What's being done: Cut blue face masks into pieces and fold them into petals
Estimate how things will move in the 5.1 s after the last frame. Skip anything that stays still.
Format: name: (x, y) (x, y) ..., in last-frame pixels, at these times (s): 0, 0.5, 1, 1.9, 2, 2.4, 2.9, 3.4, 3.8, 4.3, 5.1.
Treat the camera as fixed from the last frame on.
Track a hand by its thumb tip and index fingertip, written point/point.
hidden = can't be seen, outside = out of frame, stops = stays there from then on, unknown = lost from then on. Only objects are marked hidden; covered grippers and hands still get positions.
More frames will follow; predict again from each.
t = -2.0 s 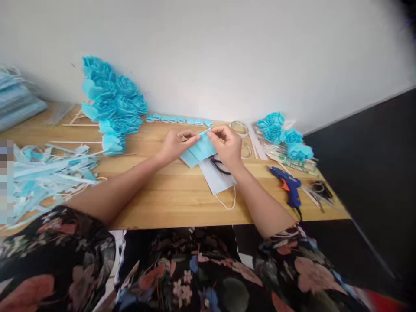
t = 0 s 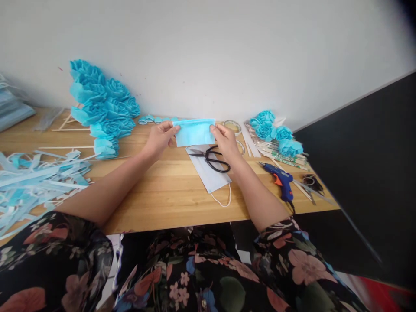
blue mask piece with white inner side: (195, 133) (198, 132) (189, 137) (193, 145) (194, 147) (192, 136) (203, 137) (190, 153) (194, 145) (186, 128) (192, 149)
left hand: (182, 126)/(178, 131) (186, 129)/(179, 133) (179, 122)/(176, 129) (193, 136)/(188, 142) (193, 135)/(187, 141) (180, 119)/(175, 125) (190, 133)/(184, 137) (198, 138)/(193, 142) (195, 144)/(190, 145) (173, 116)/(172, 124) (195, 132)/(188, 139)
right hand: (210, 125)/(219, 137) (217, 122)/(221, 136) (204, 130)/(206, 132) (195, 138)/(194, 141) (197, 138)/(197, 141) (209, 131)/(208, 135) (222, 119)/(221, 123) (197, 136)/(196, 135) (204, 129)/(206, 135) (202, 131)/(205, 133) (194, 140)/(196, 144)

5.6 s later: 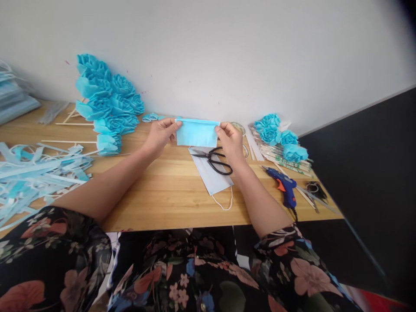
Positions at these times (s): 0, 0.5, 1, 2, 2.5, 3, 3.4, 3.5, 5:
blue mask piece with white inner side: (197, 133) (202, 134) (198, 141) (182, 136) (195, 147) (192, 132) (190, 136) (188, 138) (180, 143)
left hand: (184, 122)/(178, 131) (189, 126)/(183, 132) (185, 119)/(187, 123) (177, 117)/(172, 123) (193, 128)/(187, 131) (177, 117)/(172, 123) (179, 125)/(177, 123) (179, 129)/(178, 125) (176, 124)/(180, 133)
right hand: (216, 126)/(219, 133) (224, 122)/(223, 133) (217, 125)/(217, 133) (199, 140)/(202, 144) (196, 141)/(198, 145) (210, 132)/(210, 135) (206, 135)/(206, 128) (204, 139)/(204, 128) (192, 150)/(193, 150)

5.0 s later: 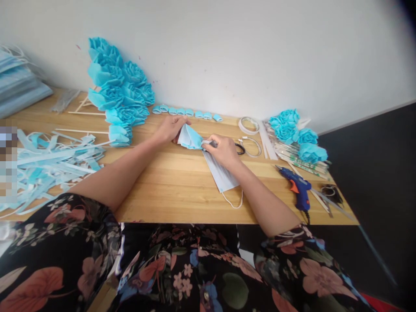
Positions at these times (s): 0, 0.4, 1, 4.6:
blue mask piece with white inner side: (190, 137) (195, 138) (205, 117) (211, 133)
left hand: (187, 117)/(191, 126) (190, 115)/(191, 129) (197, 111)/(193, 118) unknown
right hand: (203, 144)/(203, 145) (209, 135)/(216, 145) (243, 116)/(218, 120) (233, 120)/(239, 138)

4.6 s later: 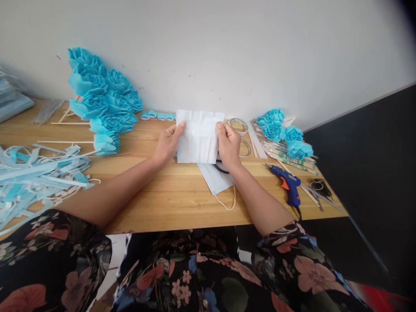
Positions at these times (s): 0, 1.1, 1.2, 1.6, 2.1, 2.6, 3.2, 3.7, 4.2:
blue mask piece with white inner side: (198, 136) (196, 126) (199, 127) (196, 126) (197, 125) (203, 138) (199, 144) (195, 144) (194, 143)

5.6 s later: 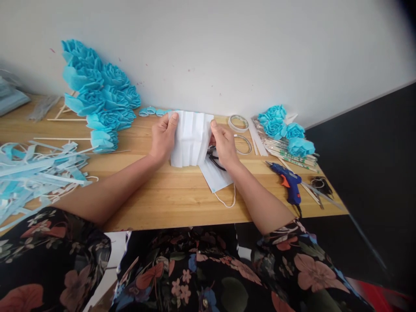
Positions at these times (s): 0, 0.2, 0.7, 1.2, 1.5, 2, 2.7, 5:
blue mask piece with white inner side: (190, 139) (195, 137) (199, 136) (197, 126) (196, 127) (198, 122) (198, 128) (196, 127)
right hand: (215, 119)/(214, 138) (215, 120)/(222, 139) (221, 117)/(226, 135) (230, 117)/(216, 134) (219, 118)/(221, 137) (223, 116)/(224, 133) (219, 120)/(218, 134) (218, 121)/(219, 137)

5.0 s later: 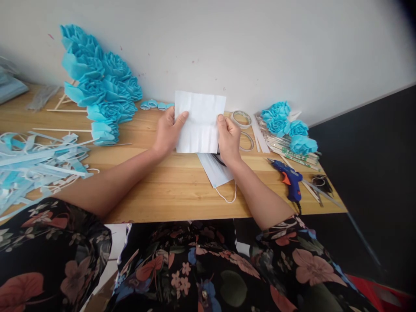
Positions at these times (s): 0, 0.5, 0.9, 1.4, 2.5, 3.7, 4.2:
blue mask piece with white inner side: (199, 121) (200, 119) (200, 117) (193, 113) (197, 125) (196, 130) (189, 122)
left hand: (188, 111)/(185, 113) (191, 109)/(188, 112) (196, 119)/(193, 123) (184, 107)/(181, 120) (181, 105)/(182, 113) (193, 115)/(188, 102) (182, 100)/(176, 84)
right hand: (221, 115)/(221, 132) (225, 114)/(221, 128) (225, 117)/(215, 125) (213, 117)/(216, 133) (221, 115)/(211, 122) (213, 120)/(209, 111) (211, 125)/(210, 131)

